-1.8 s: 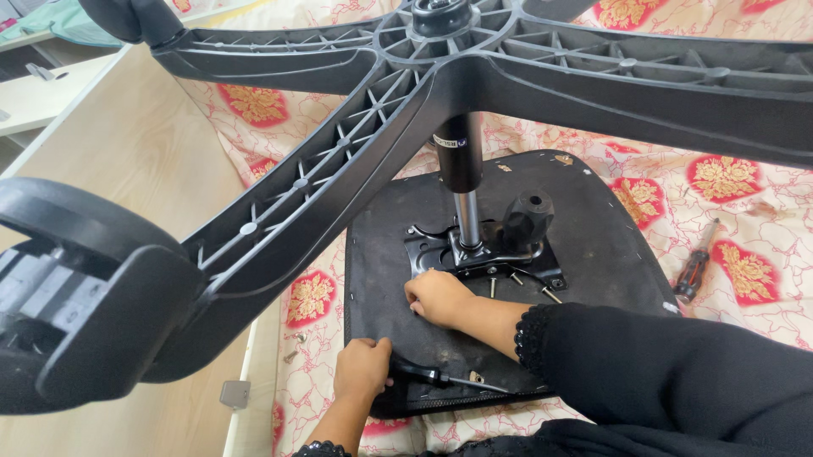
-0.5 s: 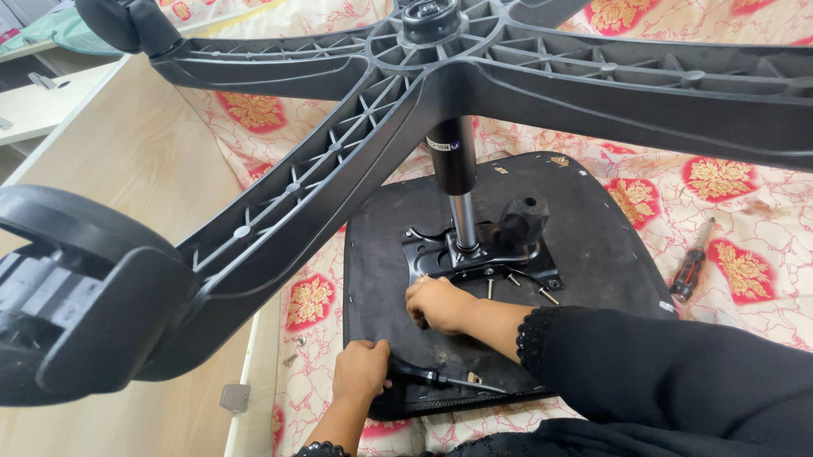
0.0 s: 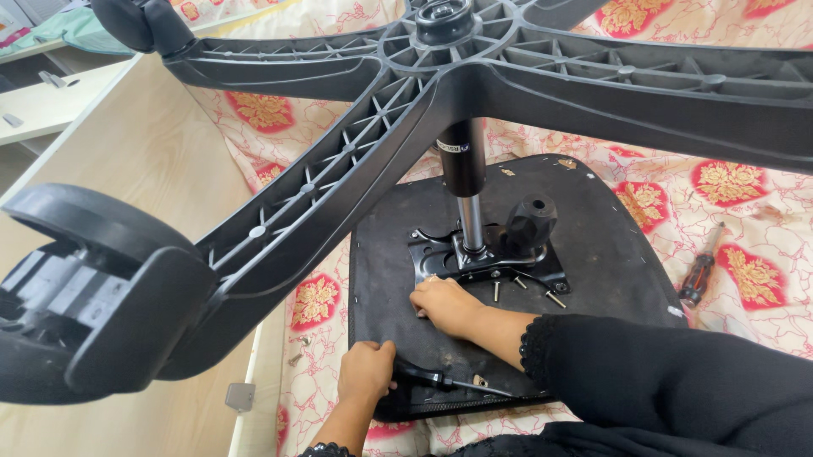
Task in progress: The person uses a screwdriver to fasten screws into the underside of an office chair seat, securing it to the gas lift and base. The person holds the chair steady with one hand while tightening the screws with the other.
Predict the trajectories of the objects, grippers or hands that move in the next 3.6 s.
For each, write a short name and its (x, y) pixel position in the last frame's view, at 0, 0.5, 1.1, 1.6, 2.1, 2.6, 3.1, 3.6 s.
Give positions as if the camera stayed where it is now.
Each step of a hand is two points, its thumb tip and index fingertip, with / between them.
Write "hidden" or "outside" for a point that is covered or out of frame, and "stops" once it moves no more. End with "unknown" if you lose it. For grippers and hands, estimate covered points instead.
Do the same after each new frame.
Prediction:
right hand: (420, 312)/(419, 312) (414, 313)/(422, 296) (420, 320)/(414, 304) (418, 313)/(423, 303) (425, 316)/(414, 305) (434, 333)/(434, 316) (514, 384)/(507, 376) (526, 404)/(519, 381)

